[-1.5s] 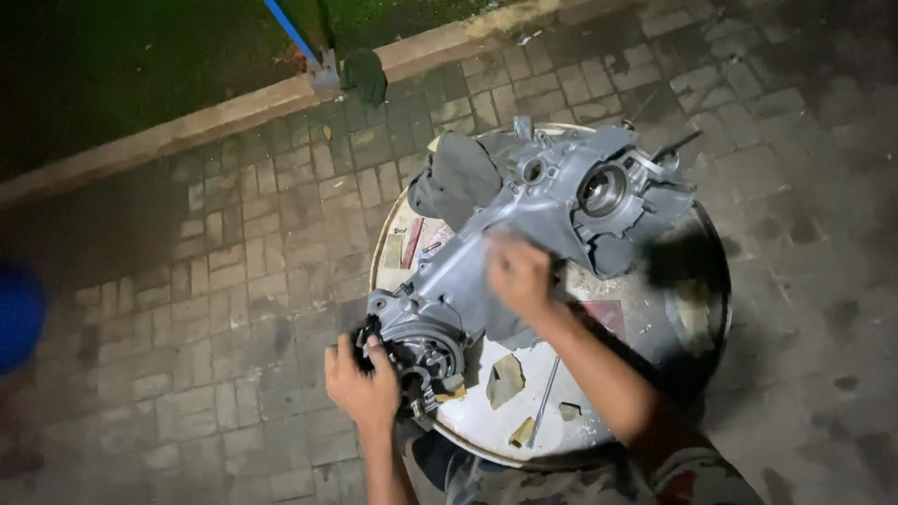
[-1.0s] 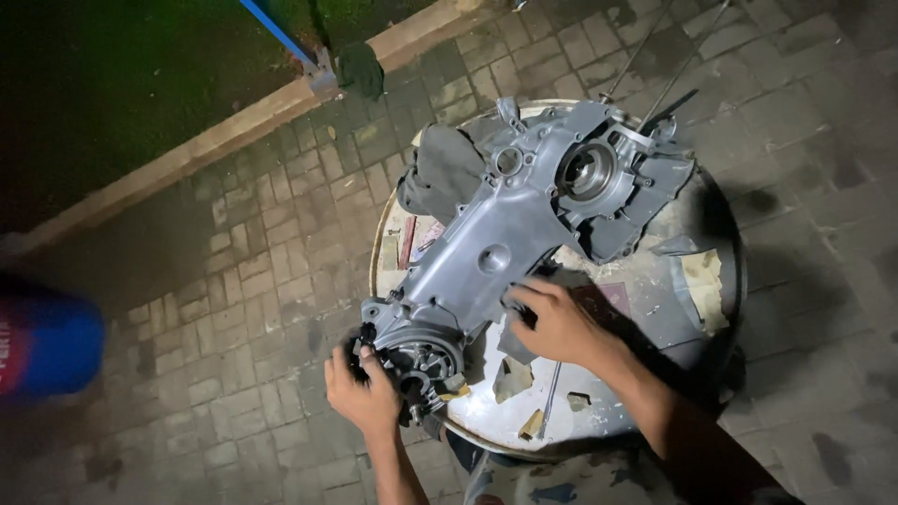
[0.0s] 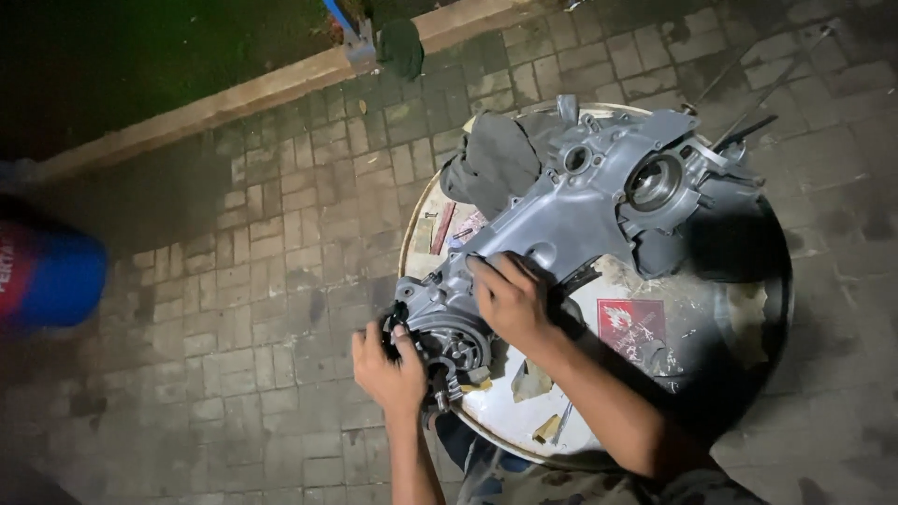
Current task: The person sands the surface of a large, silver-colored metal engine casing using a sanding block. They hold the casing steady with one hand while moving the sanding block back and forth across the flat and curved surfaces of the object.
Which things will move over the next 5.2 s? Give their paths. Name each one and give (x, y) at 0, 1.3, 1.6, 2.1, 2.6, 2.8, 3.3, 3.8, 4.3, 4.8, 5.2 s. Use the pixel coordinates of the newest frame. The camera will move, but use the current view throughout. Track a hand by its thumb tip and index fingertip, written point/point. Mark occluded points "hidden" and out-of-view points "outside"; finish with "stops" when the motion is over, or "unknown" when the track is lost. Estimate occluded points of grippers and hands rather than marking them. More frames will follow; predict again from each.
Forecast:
grey wiping cloth: (540, 302) (541, 295) (539, 286) (528, 345) (517, 317) (567, 324) (518, 328) (562, 313) (566, 265) (518, 284) (391, 326)
left hand: (395, 330)/(387, 326) (394, 329)/(385, 319) (394, 326)/(389, 328) (394, 329)/(388, 322) (394, 331)/(387, 320) (395, 327)/(383, 324) (393, 330)/(387, 329) (393, 331)/(384, 318) (394, 330)/(381, 327) (386, 334)/(375, 326) (362, 350)/(380, 349)
right hand: (485, 265)/(468, 262) (544, 281)/(539, 274) (547, 290)/(535, 259) (524, 348)/(514, 344) (524, 309)/(533, 335) (516, 298)/(520, 306) (526, 315)/(506, 320) (573, 279)/(582, 261) (568, 225)/(570, 222) (517, 281)/(502, 263) (397, 342)/(384, 343)

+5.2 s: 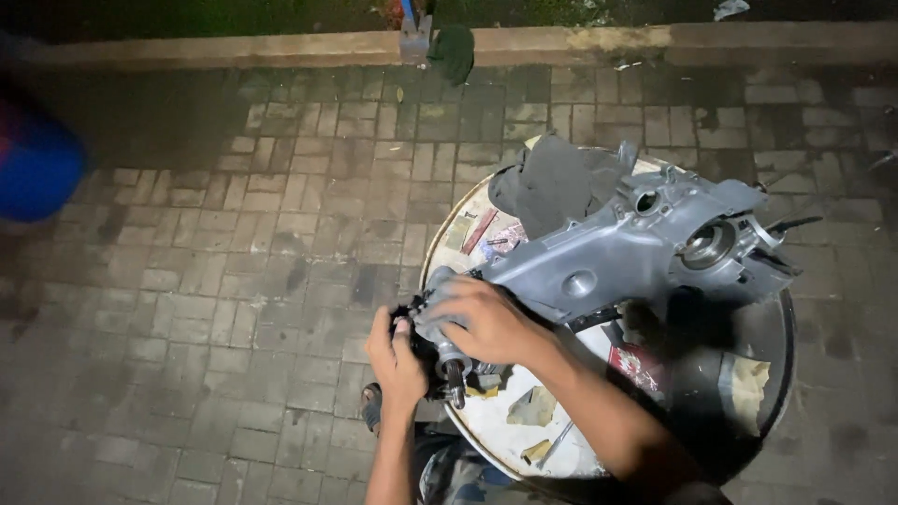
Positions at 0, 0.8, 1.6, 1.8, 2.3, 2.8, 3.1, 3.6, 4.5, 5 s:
silver metal engine casing: (598, 268) (590, 266) (586, 261) (595, 269) (587, 272) (565, 278) (561, 277) (566, 272) (569, 273) (573, 273)
grey wiping cloth: (449, 306) (419, 320) (575, 390) (580, 404) (561, 425) stops
small dark sanding pad: hidden hidden hidden hidden (395, 377) (451, 390) (462, 314) (409, 317) (417, 322) (428, 321)
left hand: (394, 323)/(410, 328) (378, 321)/(393, 302) (433, 328)/(441, 308) (444, 332)/(450, 311) (404, 372)/(410, 361) (439, 394)/(436, 392) (402, 343)/(405, 335) (391, 327)/(401, 316) (388, 327)/(400, 315) (396, 326)/(405, 321)
right hand: (439, 325)/(426, 322) (418, 322)/(402, 332) (578, 449)/(584, 457) (603, 421)/(592, 394) (572, 346)/(580, 345) (467, 405)/(467, 388) (454, 318)/(447, 315) (421, 315)/(402, 326) (430, 328)/(412, 337) (444, 330)/(426, 333)

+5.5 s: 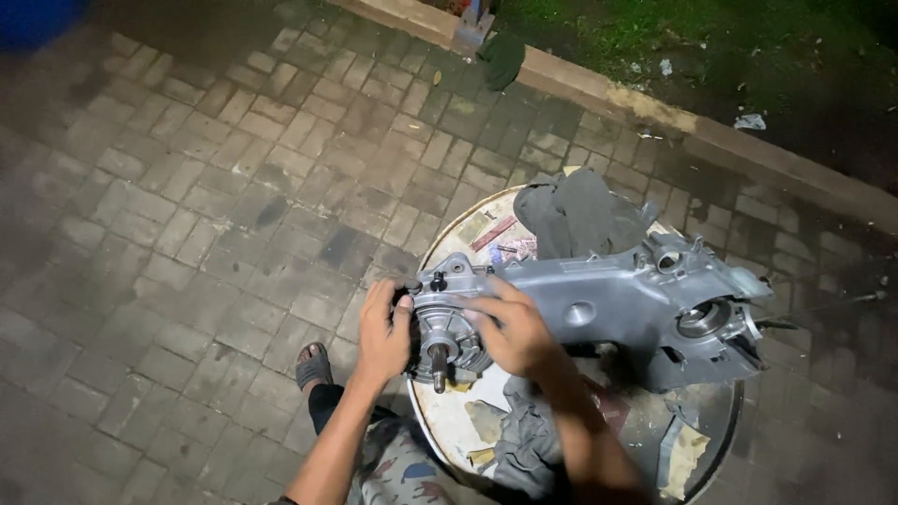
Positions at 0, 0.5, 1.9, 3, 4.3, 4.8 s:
small dark sanding pad: (466, 306) (480, 307) (507, 343) hidden hidden hidden
left hand: (403, 295)/(408, 303) (403, 297)/(412, 296) (403, 292)/(415, 292) (406, 314)/(416, 305) (418, 302)/(428, 301) (411, 303)/(420, 302)
right hand: (467, 308)/(452, 301) (484, 317)/(471, 307) (504, 348)/(498, 343) (465, 300)/(462, 297) (478, 302)/(472, 302) (481, 304)/(473, 307)

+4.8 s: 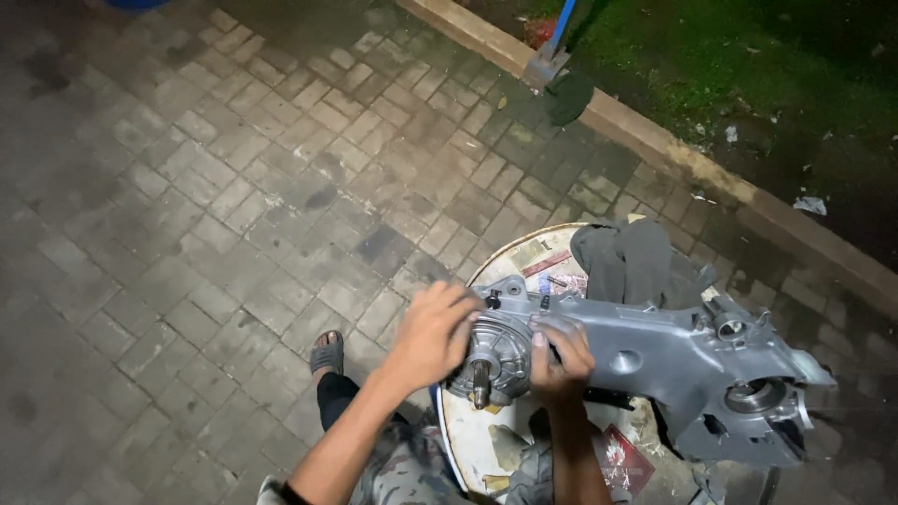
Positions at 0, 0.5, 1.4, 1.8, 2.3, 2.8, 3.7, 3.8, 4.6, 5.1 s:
silver metal engine casing: (644, 352) (640, 353) (637, 352) (640, 354) (631, 353) (621, 350) (624, 348) (628, 351) (636, 345) (640, 343)
small dark sanding pad: hidden hidden hidden hidden hidden hidden (431, 314) (428, 316) (411, 335) (417, 331)
left hand: (474, 315)/(482, 316) (450, 317)/(451, 322) (443, 320)/(451, 322) (452, 317)/(452, 325) (441, 319)/(445, 323) (424, 322)/(433, 325) (435, 315)/(442, 315) (427, 323)/(431, 325) (415, 335)/(431, 334) (426, 336)/(432, 338)

